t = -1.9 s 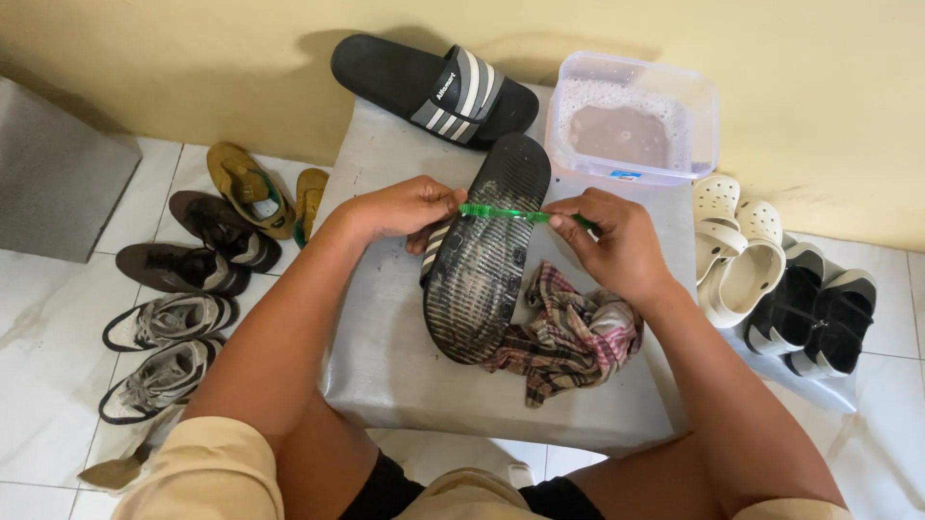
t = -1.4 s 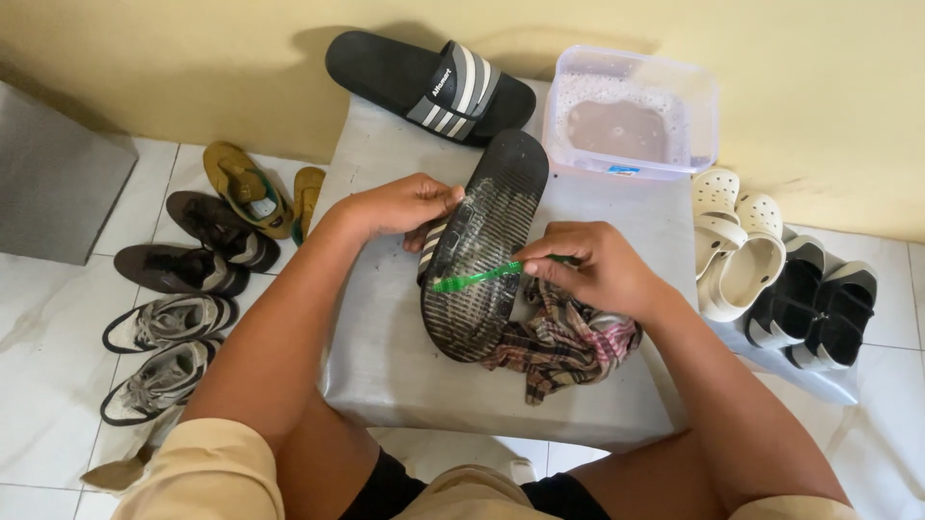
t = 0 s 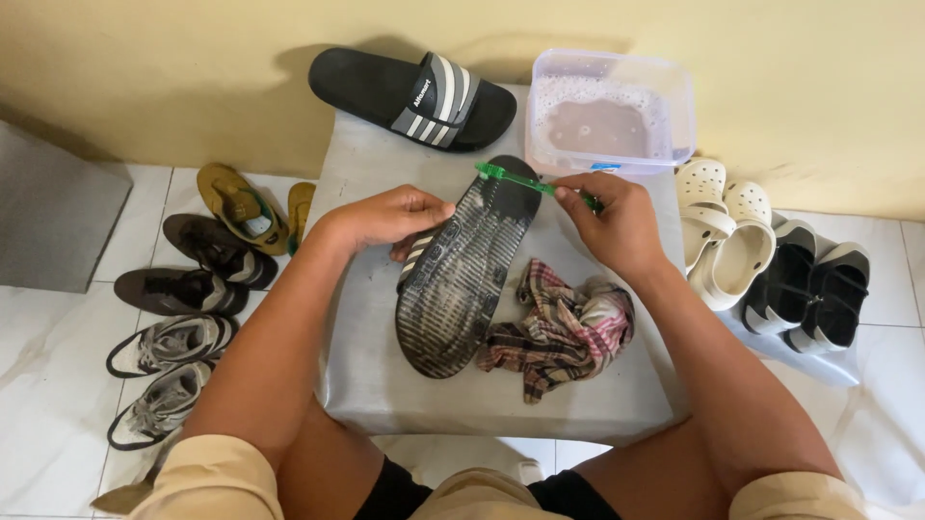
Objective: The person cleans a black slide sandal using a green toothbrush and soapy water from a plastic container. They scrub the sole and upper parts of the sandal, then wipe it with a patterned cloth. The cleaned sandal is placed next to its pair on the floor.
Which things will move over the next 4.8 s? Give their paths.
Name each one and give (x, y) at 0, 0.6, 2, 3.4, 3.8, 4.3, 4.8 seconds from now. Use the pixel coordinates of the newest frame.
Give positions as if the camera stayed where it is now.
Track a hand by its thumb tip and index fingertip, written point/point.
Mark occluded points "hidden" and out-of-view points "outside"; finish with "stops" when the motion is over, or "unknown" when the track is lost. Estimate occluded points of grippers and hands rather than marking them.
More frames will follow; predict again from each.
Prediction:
green toothbrush: (538, 185) (539, 202) (540, 198) (567, 186) (562, 201) (543, 210) (550, 201)
left hand: (449, 210)/(438, 238) (450, 212)/(440, 240) (455, 235)/(449, 248) stops
right hand: (561, 196)/(554, 189) (562, 208)/(552, 202) (564, 206)/(558, 197) (593, 197)/(584, 192) (584, 210)/(575, 202) (564, 219)/(556, 209) (576, 208)/(569, 202)

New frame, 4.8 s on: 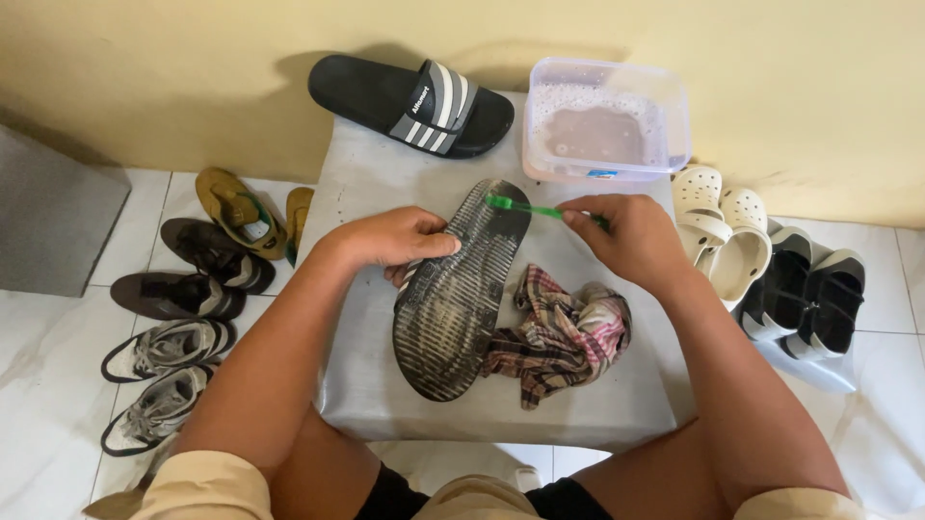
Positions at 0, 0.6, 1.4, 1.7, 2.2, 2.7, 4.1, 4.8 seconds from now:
green toothbrush: (546, 211) (628, 156) (553, 220) (552, 209) (536, 228) (551, 217) (554, 205) (570, 208)
right hand: (572, 218)/(564, 212) (643, 152)/(658, 151) (578, 226)/(577, 216) (582, 216)/(581, 215) (560, 231)/(553, 235) (578, 224)/(572, 228) (581, 213)/(581, 227) (599, 214)/(601, 235)

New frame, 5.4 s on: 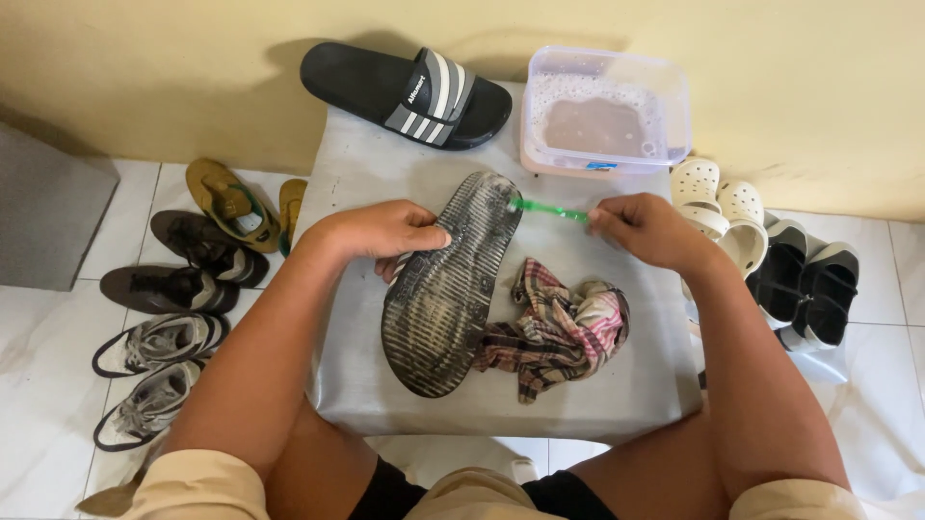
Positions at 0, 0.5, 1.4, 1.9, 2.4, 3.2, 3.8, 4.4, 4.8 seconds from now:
black slide sandal with striped strap: (449, 285) (451, 285) (449, 283) (448, 280) (449, 279) (451, 272) (454, 262) (455, 268) (452, 274)
green toothbrush: (568, 214) (568, 232) (570, 185) (640, 142) (577, 134) stops
plaid cloth: (558, 329) (558, 329) (558, 329) (558, 329) (524, 328) (480, 206) (461, 155) (452, 158) (447, 187)
right hand: (599, 217)/(597, 240) (598, 230)/(595, 257) (611, 208)/(589, 198) (649, 164)/(668, 144) (522, 381)/(521, 310) (478, 231)/(470, 179) (466, 171)/(480, 147) (477, 167)/(477, 158) (473, 205)/(464, 181)

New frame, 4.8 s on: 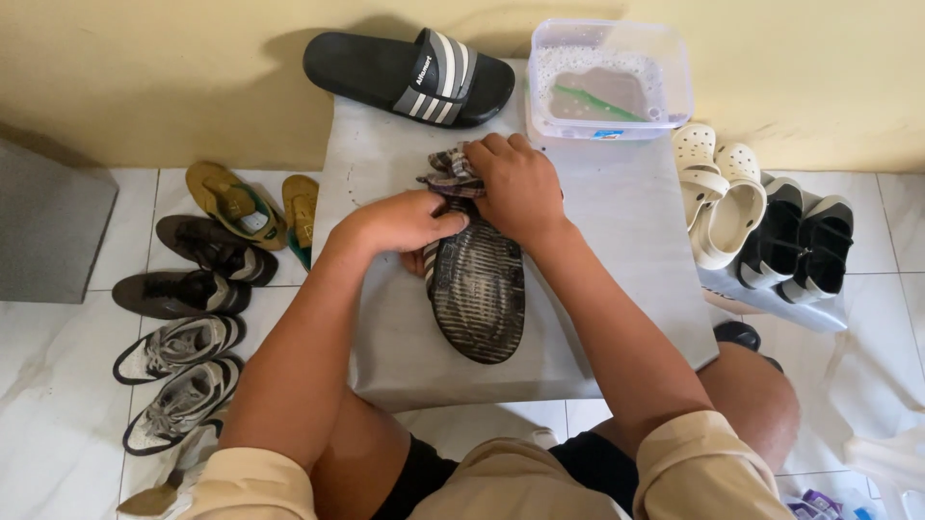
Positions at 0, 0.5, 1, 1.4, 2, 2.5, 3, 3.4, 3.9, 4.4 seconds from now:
plaid cloth: (460, 170) (468, 204) (546, 195) (488, 101) (465, 162) (469, 195) (492, 231) (521, 251) (465, 205) (501, 246)
left hand: (473, 226)/(449, 237) (462, 230)/(451, 219) (482, 230)/(457, 238) (465, 225)/(444, 245) (482, 230)/(462, 233) (470, 229)/(454, 219) (472, 230)/(456, 236) (478, 230)/(452, 245) (473, 236)/(460, 227) (473, 232)/(452, 248)
right hand: (488, 187)/(478, 164) (479, 228)/(480, 205) (546, 201)/(548, 205) (476, 137)/(503, 87) (477, 190)/(464, 150) (475, 221)/(474, 195) (505, 263)/(496, 233) (537, 266)/(524, 252) (468, 232)/(458, 196) (510, 271)/(503, 239)

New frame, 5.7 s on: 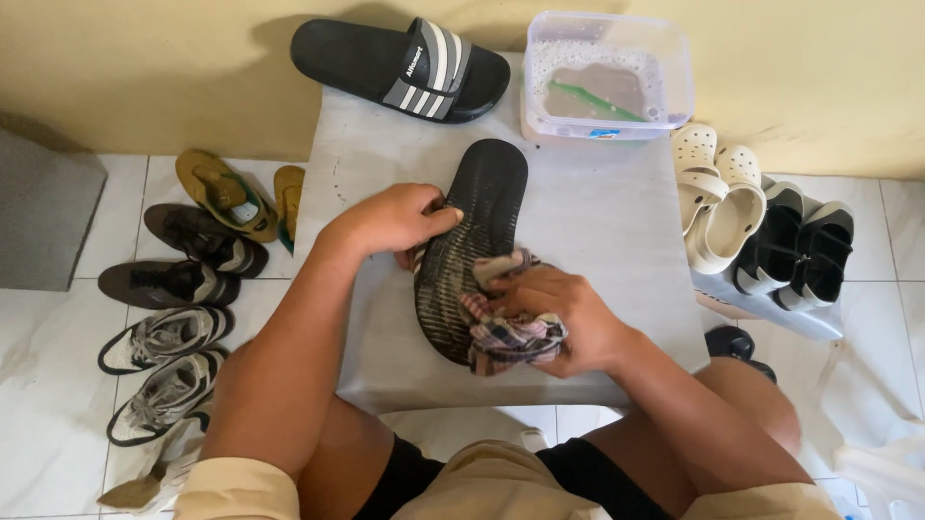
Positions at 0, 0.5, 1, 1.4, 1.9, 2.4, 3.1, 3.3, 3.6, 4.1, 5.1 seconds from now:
plaid cloth: (510, 324) (493, 332) (490, 243) (495, 215) (502, 294) (487, 351) (484, 227) (480, 243) (470, 301) (463, 288) (478, 220)
left hand: (456, 214)/(436, 229) (457, 216)/(437, 228) (457, 214)/(437, 227) (458, 197)/(433, 208) (461, 191)/(429, 203) (465, 190)/(434, 204) (469, 197)/(442, 204) (465, 195)/(437, 209) (471, 198)/(435, 215) (470, 199)/(439, 221) (453, 215)/(451, 224)
right hand: (509, 345)/(512, 320) (490, 357)/(492, 314) (479, 244)/(494, 216) (485, 214)/(498, 187) (483, 301)/(496, 281) (472, 358)/(481, 340) (474, 217)/(487, 194) (466, 245)/(479, 223) (446, 312)/(462, 289) (452, 274)/(467, 257) (493, 221)/(466, 197)

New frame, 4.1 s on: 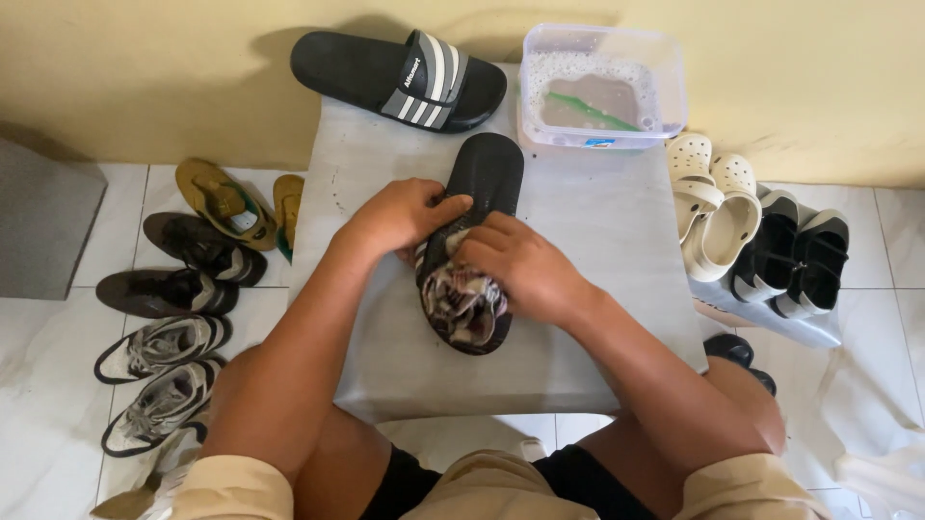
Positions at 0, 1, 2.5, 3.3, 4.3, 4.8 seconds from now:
black slide sandal with striped strap: (471, 244) (484, 246) (491, 265) (465, 215) (493, 214) (479, 220)
plaid cloth: (462, 293) (479, 227) (463, 272) (508, 238) (474, 258) (520, 245)
left hand: (471, 206)/(441, 227) (454, 221)/(452, 231) (463, 201)/(503, 177) (429, 172)/(395, 184) (432, 274)/(458, 183) (443, 279)/(461, 183)
right hand: (452, 279)/(467, 263) (494, 227)/(467, 203) (450, 279)/(461, 275) (490, 266)/(495, 221) (447, 295)/(455, 252) (503, 256)/(511, 237)

